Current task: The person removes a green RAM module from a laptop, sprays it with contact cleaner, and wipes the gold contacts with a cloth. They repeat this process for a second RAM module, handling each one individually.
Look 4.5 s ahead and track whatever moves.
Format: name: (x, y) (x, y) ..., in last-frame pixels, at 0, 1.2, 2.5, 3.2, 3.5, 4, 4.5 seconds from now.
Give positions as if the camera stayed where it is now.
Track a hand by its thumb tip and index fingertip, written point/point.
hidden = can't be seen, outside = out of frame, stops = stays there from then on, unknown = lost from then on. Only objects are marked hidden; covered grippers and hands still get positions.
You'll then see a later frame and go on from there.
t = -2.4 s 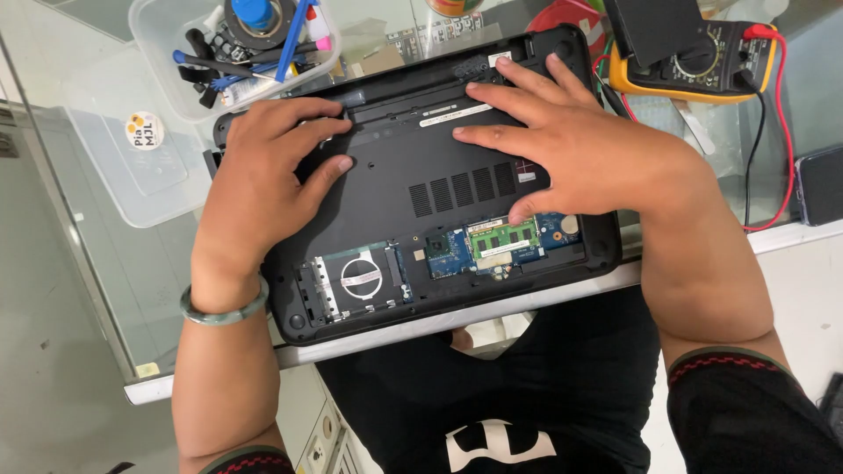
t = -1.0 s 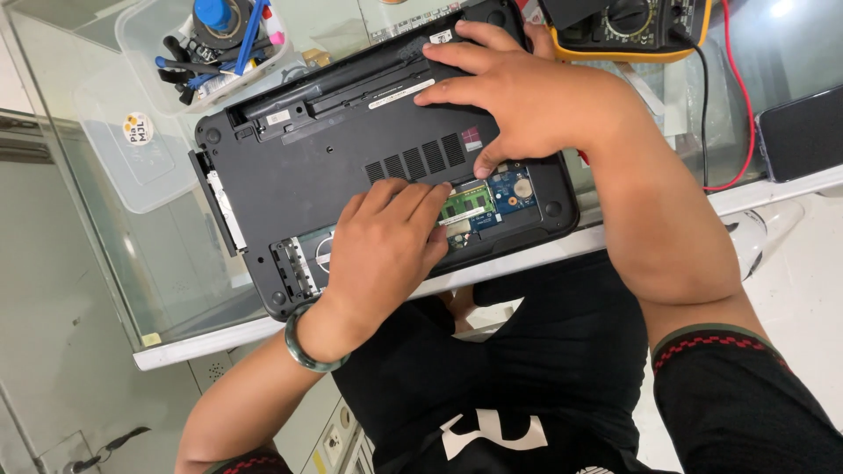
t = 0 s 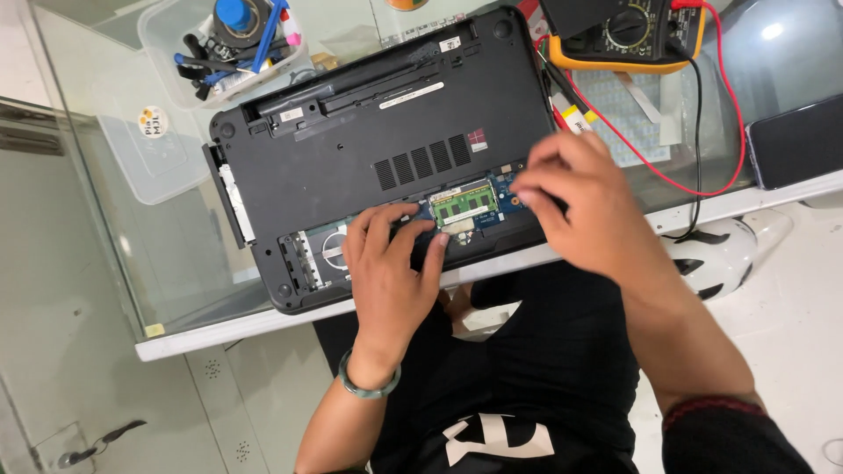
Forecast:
right hand: (518, 191)/(514, 191) (507, 200)/(499, 204) (502, 217)/(503, 214) (474, 217)/(484, 208) (473, 214)/(489, 206) (486, 235)/(488, 236) (480, 221)/(485, 211)

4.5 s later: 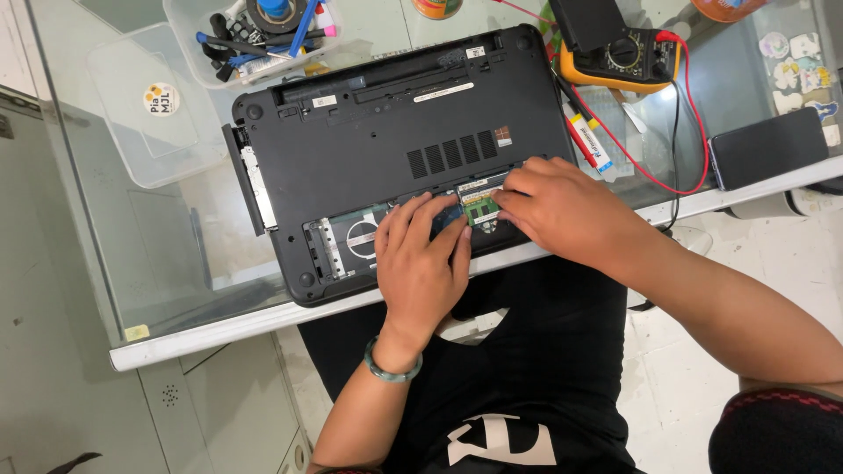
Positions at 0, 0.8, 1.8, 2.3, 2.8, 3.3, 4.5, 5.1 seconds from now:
green RAM module: (485, 209) (487, 210) (504, 203) (518, 206) (415, 97) (420, 124) (452, 129) (443, 123)
left hand: (465, 228)/(463, 221) (465, 231)/(464, 224) (465, 219)/(480, 199) (478, 226)/(496, 223) (399, 104)/(402, 72) (404, 131)/(416, 92) (419, 120)/(415, 83) (413, 116)/(413, 82)
right hand: (500, 213)/(503, 204) (517, 208)/(512, 199) (526, 240)/(539, 199) (528, 242)/(546, 199) (587, 135)/(578, 118) (455, 122)/(441, 101) (490, 131)/(481, 118) (470, 121)/(469, 116)

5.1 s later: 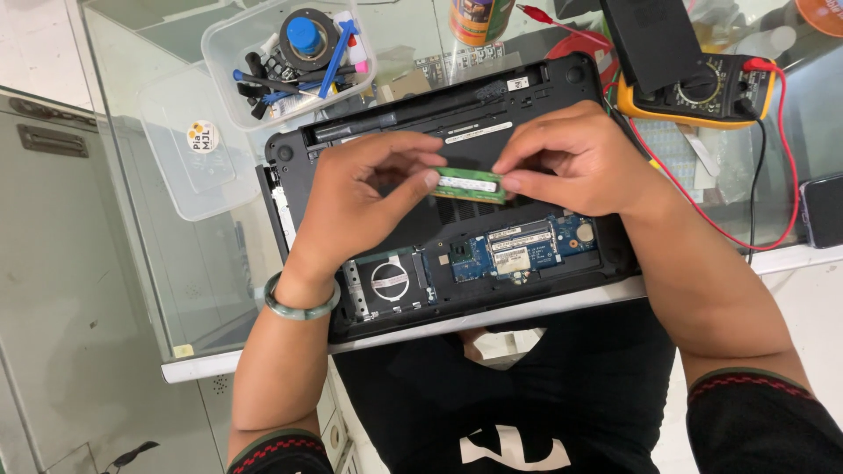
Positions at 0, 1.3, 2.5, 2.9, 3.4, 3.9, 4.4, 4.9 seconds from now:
green RAM module: (469, 186) (469, 163) (462, 167) (460, 167) (456, 170) (446, 176) (438, 191) (437, 189)
left hand: (437, 178)/(438, 143) (435, 171)/(440, 149) (430, 172)/(439, 146) (430, 173)/(440, 154) (434, 178)/(439, 159) (420, 178)/(423, 157) (419, 185)/(418, 182) (423, 185)/(415, 179)
right hand: (500, 182)/(500, 177) (498, 157)/(495, 137) (488, 170)/(487, 154) (486, 168)/(483, 152) (485, 166)/(480, 153) (270, 133)/(280, 135) (264, 82)/(281, 94) (260, 79)/(269, 96)

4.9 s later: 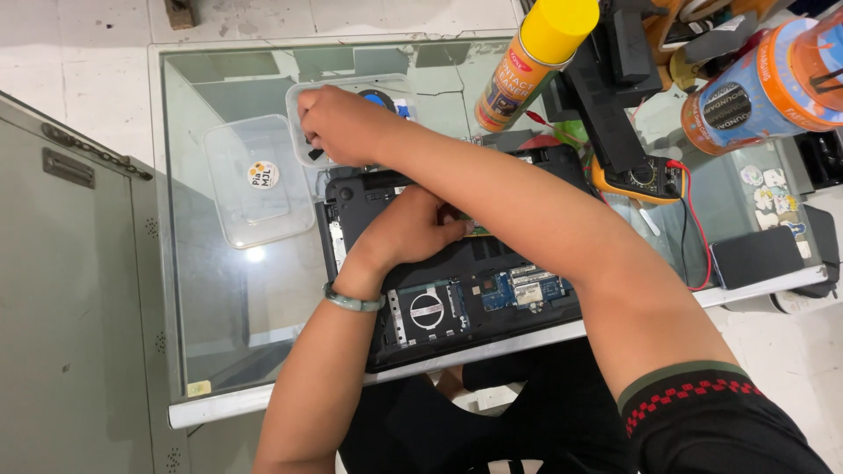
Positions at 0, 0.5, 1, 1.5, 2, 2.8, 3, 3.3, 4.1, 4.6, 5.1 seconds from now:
green RAM module: (477, 230) (480, 226) (477, 225) (474, 219) (487, 215) (495, 221) stops
small dark eraser piece: hidden hidden hidden hidden (553, 207) (512, 207) (505, 206) (501, 202) (497, 198) (502, 215) (512, 208)
left hand: (466, 227)/(458, 222) (464, 226)/(474, 214) (464, 222)/(463, 212) (459, 212)/(465, 208) (471, 223)/(475, 201) (484, 244)/(488, 214) (485, 245)/(487, 215) (485, 246)/(486, 216) (483, 246)/(486, 214) stops
right hand: (319, 136)/(325, 150) (322, 152)/(328, 157) (339, 156)/(356, 154) (336, 144)/(337, 148) (554, 209)/(555, 195) (514, 210)/(512, 200) (507, 208)/(503, 202) (506, 203)/(501, 198) (503, 200)/(497, 194) (504, 219)/(499, 212) (519, 211)/(511, 205)

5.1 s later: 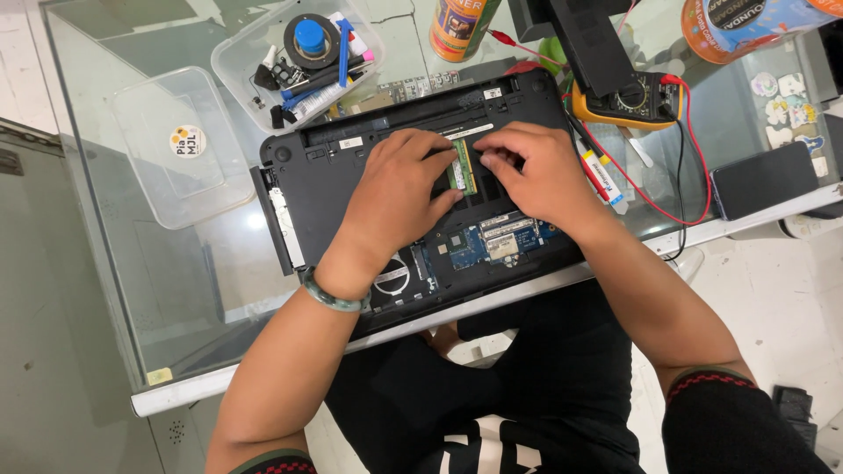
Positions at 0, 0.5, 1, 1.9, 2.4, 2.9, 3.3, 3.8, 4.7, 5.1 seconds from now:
small dark eraser piece: (478, 153) (472, 136) (467, 146) (468, 155) (469, 160) (469, 158) (467, 150) (469, 150) (461, 143) (458, 138)
right hand: (487, 155)/(477, 150) (477, 129)/(471, 134) (473, 142)/(467, 141) (475, 153)/(469, 149) (473, 159)/(468, 158) (476, 156)/(473, 154) (471, 148)/(476, 148) (477, 148)/(477, 153) (468, 142)/(469, 146) (463, 137)/(462, 140)

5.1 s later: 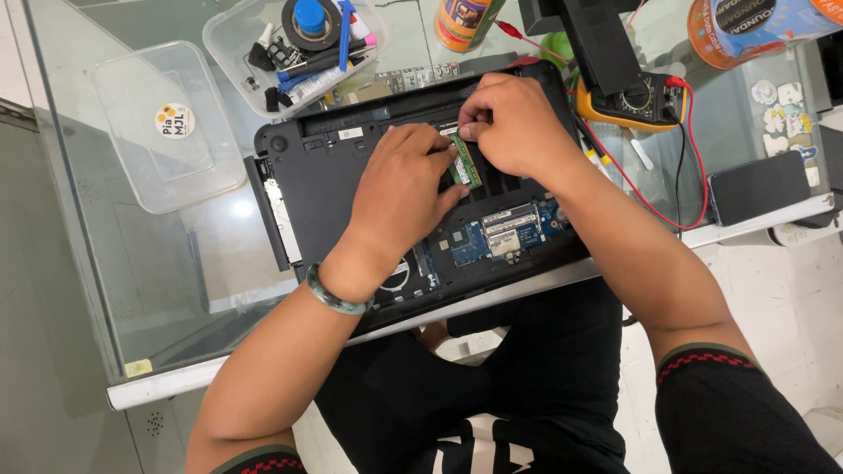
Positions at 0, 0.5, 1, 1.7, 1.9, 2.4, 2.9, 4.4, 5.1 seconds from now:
small dark eraser piece: (460, 130) (462, 128) (457, 130) (471, 157) (466, 147) (466, 145) (470, 155) (464, 143) (466, 146)
right hand: (466, 129)/(465, 132) (470, 124)/(470, 130) (462, 126)/(465, 131) (477, 155)/(481, 156) (470, 144)/(474, 145) (468, 141)/(473, 143) (471, 151)/(471, 153) (469, 143)/(469, 139) (470, 143)/(471, 145)

